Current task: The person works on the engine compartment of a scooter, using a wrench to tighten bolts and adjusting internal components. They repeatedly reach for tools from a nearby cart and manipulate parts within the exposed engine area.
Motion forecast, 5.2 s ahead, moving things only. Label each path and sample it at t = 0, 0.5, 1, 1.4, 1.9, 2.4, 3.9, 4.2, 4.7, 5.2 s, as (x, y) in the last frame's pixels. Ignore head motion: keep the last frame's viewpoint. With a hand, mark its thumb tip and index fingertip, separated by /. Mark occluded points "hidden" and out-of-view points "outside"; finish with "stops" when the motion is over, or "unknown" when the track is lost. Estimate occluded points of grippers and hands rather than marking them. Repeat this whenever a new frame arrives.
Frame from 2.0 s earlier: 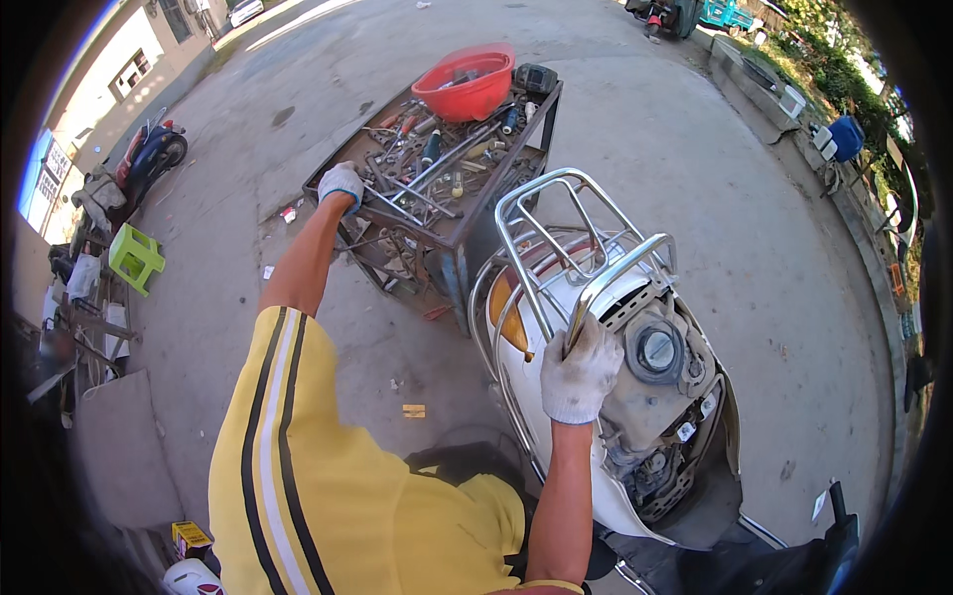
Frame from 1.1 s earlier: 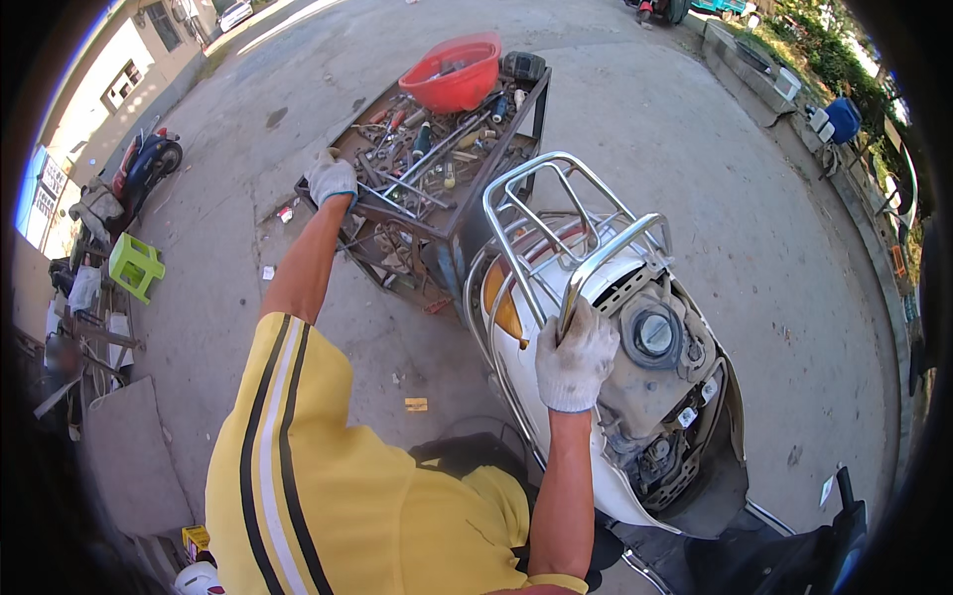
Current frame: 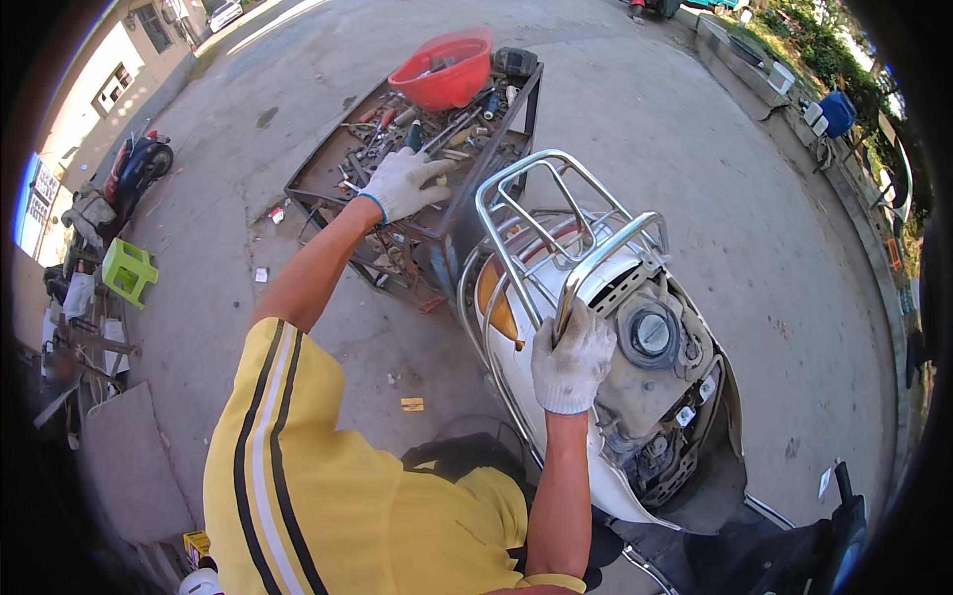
screwdriver with dark handle: hidden hidden hidden hidden (416, 62) (429, 79) (655, 455) (641, 455) (618, 454) (406, 118)
left hand: (441, 193)/(445, 169) (397, 156)/(399, 153) (378, 156)/(391, 156) (360, 135)/(361, 125) (413, 91)/(404, 68) (400, 107)/(408, 94) (638, 465)/(654, 441) (644, 463)/(645, 449) (634, 437)/(635, 429) (355, 135)/(362, 133)
right hand: (555, 323)/(575, 295) (553, 323)/(575, 297) (547, 323)/(568, 295) (485, 432)/(499, 400) (412, 538)/(395, 530) (535, 423)/(549, 383) (657, 464)/(639, 456) (636, 459)/(620, 463) (612, 466)/(624, 447) (599, 454)/(612, 432)

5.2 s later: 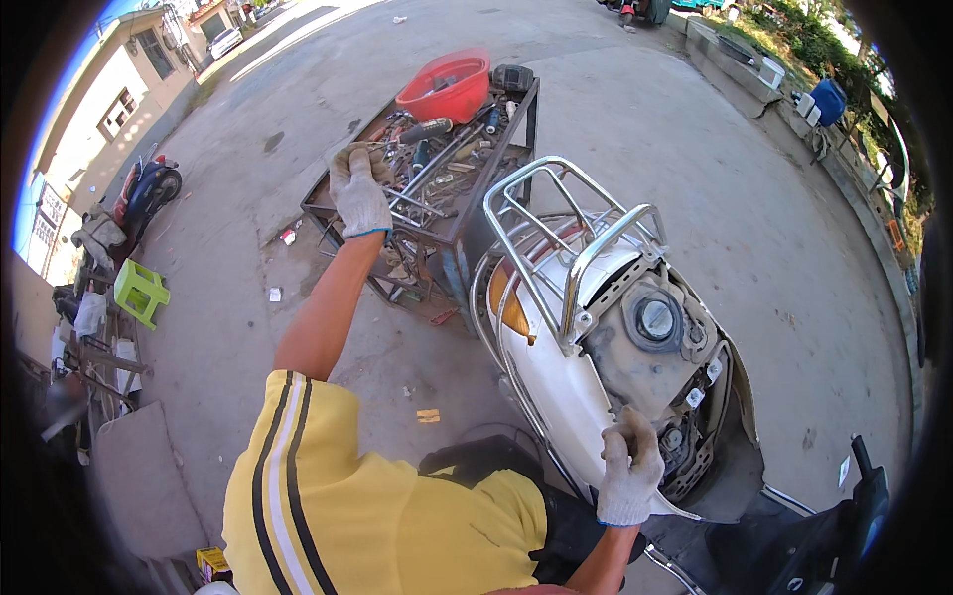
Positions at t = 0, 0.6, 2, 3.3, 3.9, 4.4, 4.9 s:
screwdriver with bright orange-red handle: (402, 135) (402, 135) (402, 135) (402, 135) (383, 162) (572, 238) (666, 432)
left hand: (369, 151)/(376, 149) (362, 153)/(363, 150) (364, 165)/(373, 163) (334, 153)/(340, 155) (328, 147)/(337, 156) (516, 130)/(520, 142) (697, 406)/(707, 396)
right hand: (613, 439)/(625, 417) (632, 474)/(640, 457) (636, 479)/(643, 463) (639, 474)/(647, 458) (641, 475)/(649, 458) (656, 458)/(680, 428) (659, 440)/(680, 418)

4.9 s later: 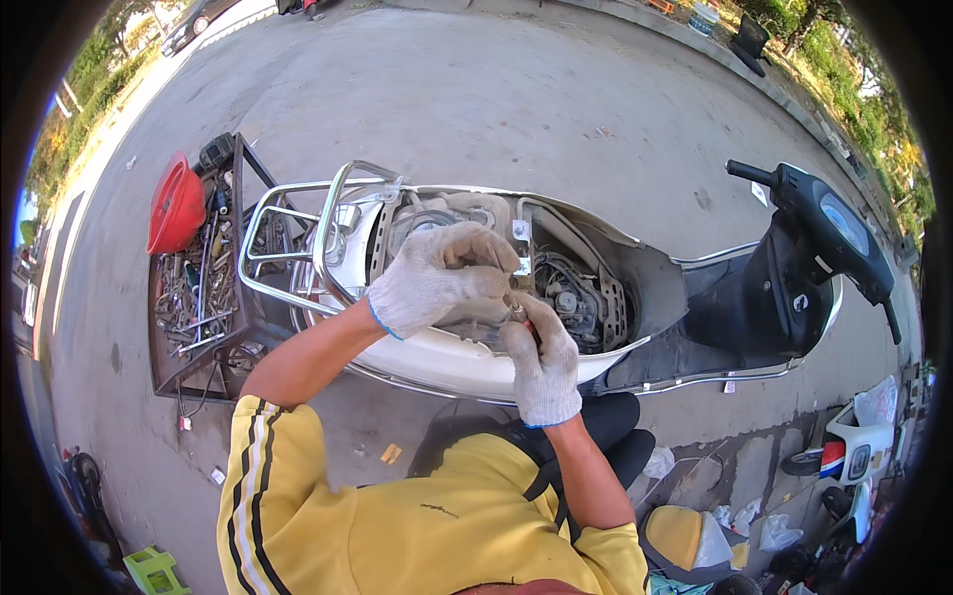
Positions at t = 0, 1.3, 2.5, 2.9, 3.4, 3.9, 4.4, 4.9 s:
screwdriver with bright orange-red handle: (521, 315) (586, 302) (481, 301) (274, 208) (188, 279) (200, 312) stops
long screwdriver with worn red handle: hidden hidden hidden hidden hidden (165, 288) (152, 288) (135, 288)
left hand: (499, 281)/(506, 264) (567, 299)/(567, 284) (406, 256)/(420, 267) (208, 266)/(212, 252) (189, 301)/(187, 294) (166, 292)/(163, 286) (168, 280)/(167, 294) (149, 297)/(156, 285)
right hand: (510, 331)/(513, 298) (590, 315)/(594, 300) (461, 309)/(469, 289) (469, 312)/(477, 260) (480, 314)/(476, 276) (486, 311)/(482, 282) (481, 309)/(480, 280) (473, 310)/(474, 281)

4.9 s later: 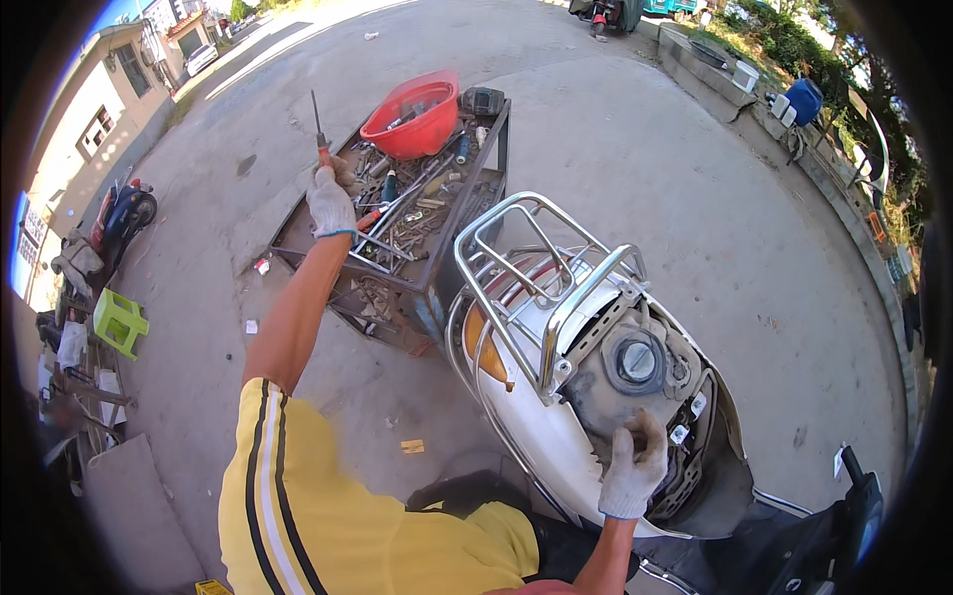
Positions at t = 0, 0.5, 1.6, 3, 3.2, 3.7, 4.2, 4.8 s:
long screwdriver with worn red handle: (323, 152) (646, 449) hidden (685, 508) (683, 507) (679, 510) (675, 511) (683, 512)
left hand: (331, 172)/(345, 167) (629, 449)/(641, 436) (703, 479)/(697, 470) (627, 497)/(626, 487) stops
right hand: (621, 436)/(639, 415) (686, 452)/(687, 422) (710, 517)/(710, 507) (661, 497)/(656, 489) (655, 499)/(651, 492) (651, 501)/(646, 495) (646, 499)/(643, 493) (656, 502)/(651, 495)

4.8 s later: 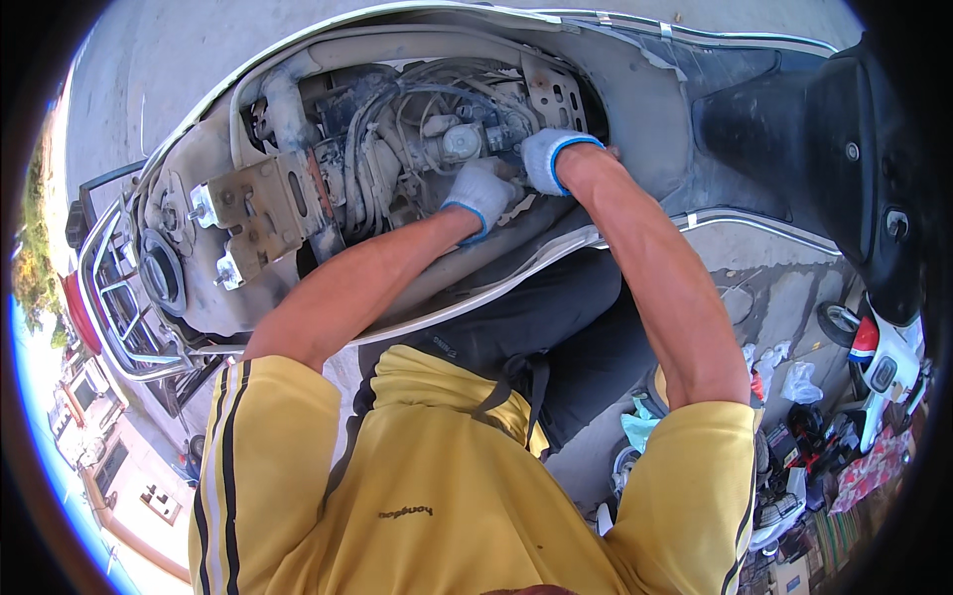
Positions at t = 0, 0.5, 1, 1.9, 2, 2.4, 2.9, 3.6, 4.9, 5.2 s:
long screwdriver with worn red handle: (612, 153) (615, 147) (614, 150) (616, 154) (606, 146) (630, 146) (625, 152) (613, 151) (606, 152) (612, 159)
left hand: (516, 193)/(517, 183) (517, 188)/(515, 173) (517, 189)/(519, 176) (525, 186)/(523, 180) (522, 189)/(519, 181) (519, 183)/(520, 169) (515, 187)/(524, 164) (522, 193)/(519, 165) (525, 189)/(520, 169) (533, 194)/(530, 185)
right hand: (547, 177)/(540, 169) (553, 170)/(543, 161) (547, 170)/(545, 165) (548, 171)/(545, 169) (544, 171)/(541, 169) (557, 146)/(556, 146) (555, 148)/(553, 147) (545, 170)/(542, 164) (537, 178)/(533, 174) (544, 180)/(538, 175)

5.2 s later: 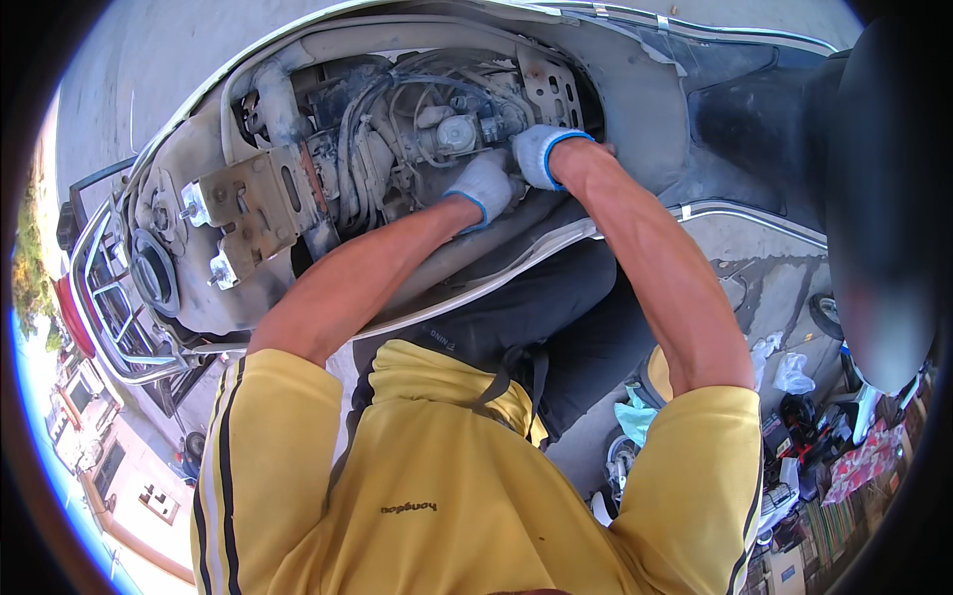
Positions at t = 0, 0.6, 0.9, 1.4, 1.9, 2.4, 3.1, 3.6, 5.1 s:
left hand: (528, 184)/(524, 176) (516, 167)/(515, 163) (526, 178)/(530, 181) (520, 179)/(515, 166) (512, 174)/(511, 163) (516, 188)/(516, 177) (516, 179)/(517, 167) (517, 177)/(517, 169) (502, 177)/(511, 168)
right hand: (539, 171)/(533, 166) (542, 156)/(537, 150) (541, 158)/(538, 151) (539, 150)/(536, 147) (541, 159)/(536, 151) (544, 164)/(539, 158) unknown

